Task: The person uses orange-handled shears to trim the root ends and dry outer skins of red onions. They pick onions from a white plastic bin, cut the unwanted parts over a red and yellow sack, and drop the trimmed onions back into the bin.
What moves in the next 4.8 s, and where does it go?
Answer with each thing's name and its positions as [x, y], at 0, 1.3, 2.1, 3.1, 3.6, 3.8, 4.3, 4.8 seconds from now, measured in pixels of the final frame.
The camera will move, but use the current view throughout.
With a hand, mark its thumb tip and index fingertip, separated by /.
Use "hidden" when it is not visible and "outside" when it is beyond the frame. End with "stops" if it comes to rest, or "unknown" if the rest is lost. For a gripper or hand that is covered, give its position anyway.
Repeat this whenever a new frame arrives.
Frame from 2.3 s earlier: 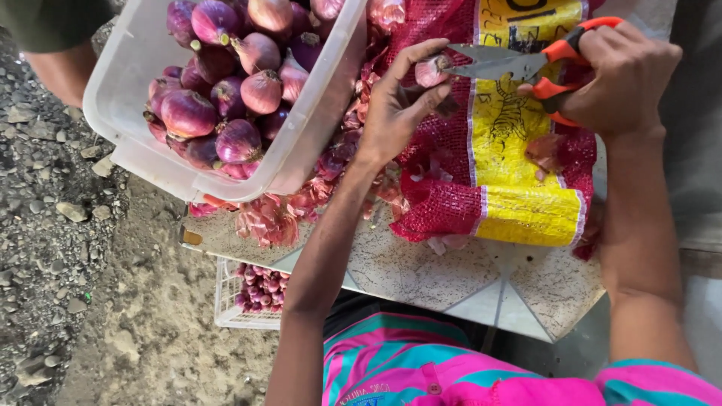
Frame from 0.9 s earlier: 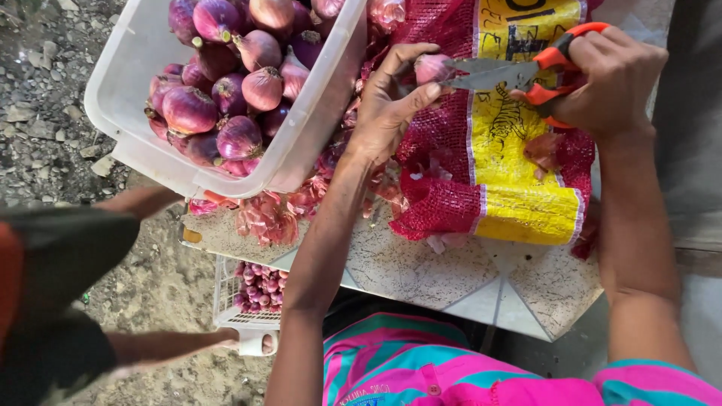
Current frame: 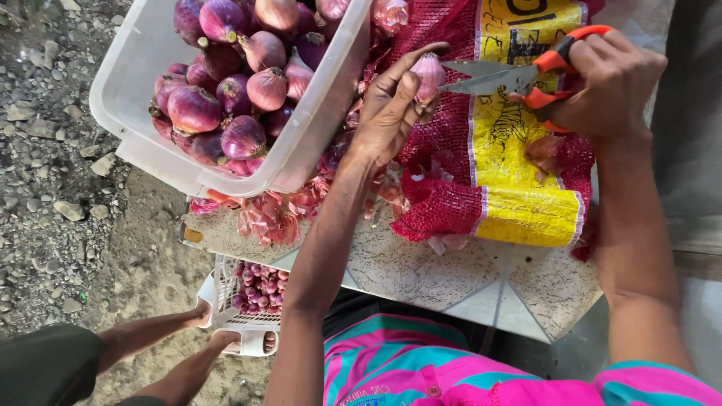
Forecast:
orange-handled shears: [526, 78] [527, 77] [517, 77] [519, 75] [521, 74] [522, 72] [536, 61] [548, 52]
left hand: [412, 79]/[432, 48] [420, 91]/[426, 55] [434, 96]/[418, 49] [438, 91]/[423, 51] [444, 94]/[429, 55] [442, 91]/[429, 54] [431, 87]/[431, 42] [424, 87]/[429, 39]
right hand: [514, 77]/[566, 68] [507, 107]/[569, 75] [496, 94]/[554, 74] [501, 104]/[551, 75] [510, 75]/[557, 76] [510, 75]/[551, 70] [514, 85]/[571, 69] [520, 78]/[592, 76]

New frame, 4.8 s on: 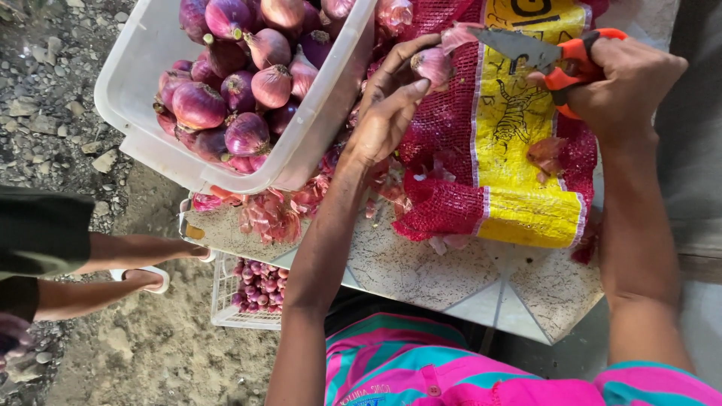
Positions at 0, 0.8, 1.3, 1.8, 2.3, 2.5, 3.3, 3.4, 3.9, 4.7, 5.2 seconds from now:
orange-handled shears: [551, 55] [535, 72] [536, 69] [541, 69] [543, 63] [543, 63] [536, 67] [537, 68] [532, 73] [537, 64] [529, 68]
small pinkish-red onion: [432, 65] [431, 63] [437, 69] [432, 67] [446, 85] [445, 81] [434, 65] [433, 64] [431, 67] [431, 69] [425, 65]
left hand: [427, 88]/[433, 40] [426, 86]/[421, 50] [432, 89]/[431, 56] [424, 80]/[425, 55] [440, 99]/[444, 67] [436, 99]/[442, 61] [438, 91]/[428, 47] [437, 91]/[428, 46] [434, 94]/[427, 51] [441, 93]/[427, 50] [441, 85]/[431, 43]
right hand: [522, 80]/[594, 79] [533, 66]/[587, 69] [551, 50]/[587, 68] [564, 62]/[591, 58] [568, 54]/[593, 64] [568, 53]/[593, 67] [562, 57]/[589, 68] [561, 58]/[588, 69] [551, 58]/[576, 76] [516, 83]/[563, 59] [512, 88]/[568, 73]

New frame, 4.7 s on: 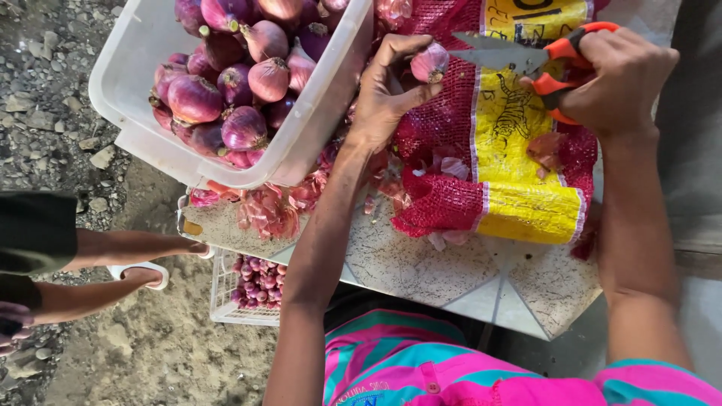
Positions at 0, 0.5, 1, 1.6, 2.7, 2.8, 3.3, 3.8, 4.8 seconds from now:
orange-handled shears: [537, 59] [529, 63] [535, 56] [518, 67] [517, 64] [516, 63] [517, 62] [516, 62] [528, 58]
red and yellow mesh sack: [499, 124] [499, 124] [499, 124] [499, 124] [491, 114] [491, 112] [494, 112] [495, 99] [492, 137]
left hand: [440, 88]/[426, 44] [440, 80]/[430, 37] [318, 17]/outside [368, 12]/outside [461, 215]/[475, 189] [468, 212]/[472, 184] [498, 229]/[526, 201] [483, 189]/[496, 191] [455, 89]/[473, 56]
right hand: [516, 78]/[563, 53] [511, 83]/[569, 69] [513, 89]/[575, 67] [532, 72]/[565, 72] [523, 73]/[554, 65] [532, 71]/[566, 72] [524, 72]/[560, 68] [524, 72]/[555, 65] [511, 82]/[564, 73]

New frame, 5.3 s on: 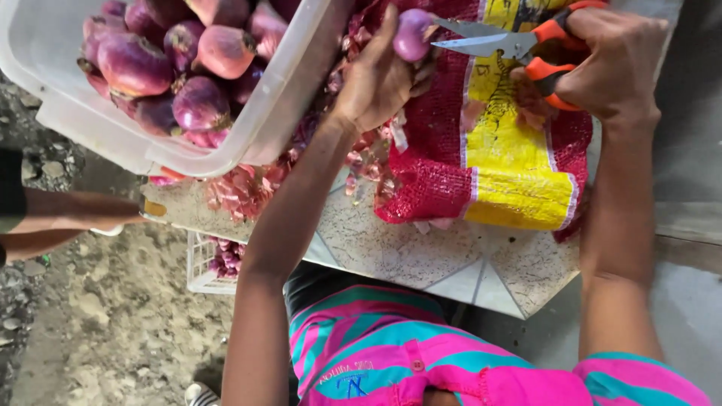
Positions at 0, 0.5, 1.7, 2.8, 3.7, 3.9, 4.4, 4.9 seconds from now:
small purple onion: [414, 35] [427, 45] stops
left hand: [387, 16]/[433, 22] [405, 31]/[435, 26] [409, 25]/[446, 26] stops
right hand: [525, 56]/[551, 38] [544, 49]/[556, 41] [536, 48]/[564, 56] [496, 84]/[541, 43] [495, 78]/[554, 54] [498, 83]/[557, 54] [492, 79]/[547, 46] [494, 73]/[562, 57]

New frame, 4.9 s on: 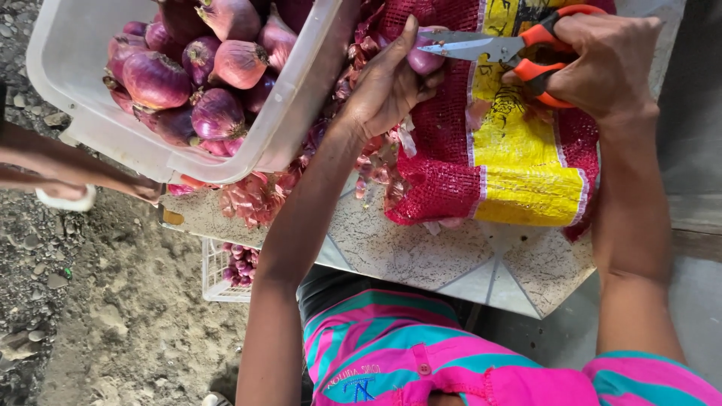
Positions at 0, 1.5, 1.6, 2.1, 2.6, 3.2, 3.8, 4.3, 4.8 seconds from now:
small purple onion: [426, 51] [427, 49] [427, 49] [427, 48] [431, 45] [432, 44] [431, 42] [432, 42] [434, 36]
left hand: [408, 27]/[448, 32] [408, 24]/[441, 39] [408, 24]/[437, 42] [409, 23]/[444, 33] [415, 36]/[435, 16] [417, 50]/[420, 24] [417, 50]/[420, 21] [419, 53]/[421, 20] [426, 55]/[425, 15]
right hand: [497, 74]/[564, 55] [496, 81]/[542, 43] [495, 80]/[548, 48] [498, 84]/[556, 51] [501, 86]/[558, 54] [499, 84]/[556, 48] stops

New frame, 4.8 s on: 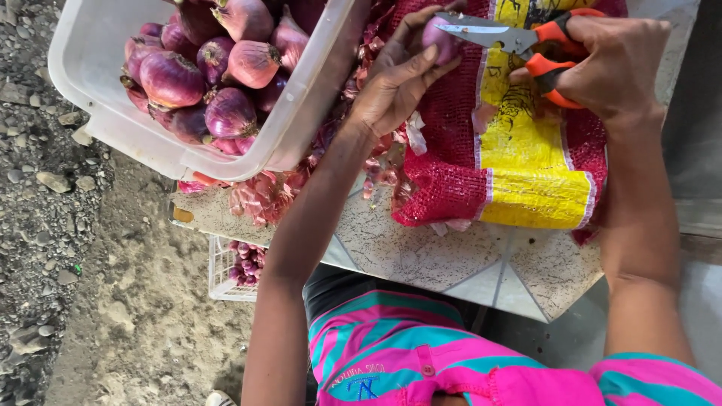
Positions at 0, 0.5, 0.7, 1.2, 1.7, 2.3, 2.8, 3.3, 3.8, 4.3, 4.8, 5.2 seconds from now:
orange-handled shears: [525, 39] [528, 37] [528, 37] [533, 39] [533, 42] [533, 39] [536, 35] [532, 38] [537, 35] [550, 31] [535, 40] [533, 39]
small purple onion: [442, 38] [440, 33] [438, 30] [440, 30] [436, 29] [436, 30] [437, 31] [436, 32] [433, 31] [428, 28] [429, 33] [431, 34]
left hand: [434, 57]/[434, 18] [432, 61]/[424, 5] [430, 60]/[427, 7] [433, 56]/[427, 12] [434, 57]/outside [423, 51]/[427, 10] [428, 51]/[431, 8] [430, 55]/[424, 10] [430, 56]/[420, 14] [408, 38]/[420, 10] [406, 37]/[424, 18] [410, 37]/[425, 20]
right hand: [505, 79]/[567, 51] [508, 76]/[580, 53] [506, 73]/[579, 54] [512, 80]/[562, 44] [516, 82]/[578, 52] [510, 77]/[572, 45] [513, 62]/[584, 52] [510, 76]/[582, 49] [533, 34]/[580, 42] [522, 66]/[599, 37] [515, 56]/[582, 44] [515, 56]/[577, 41]

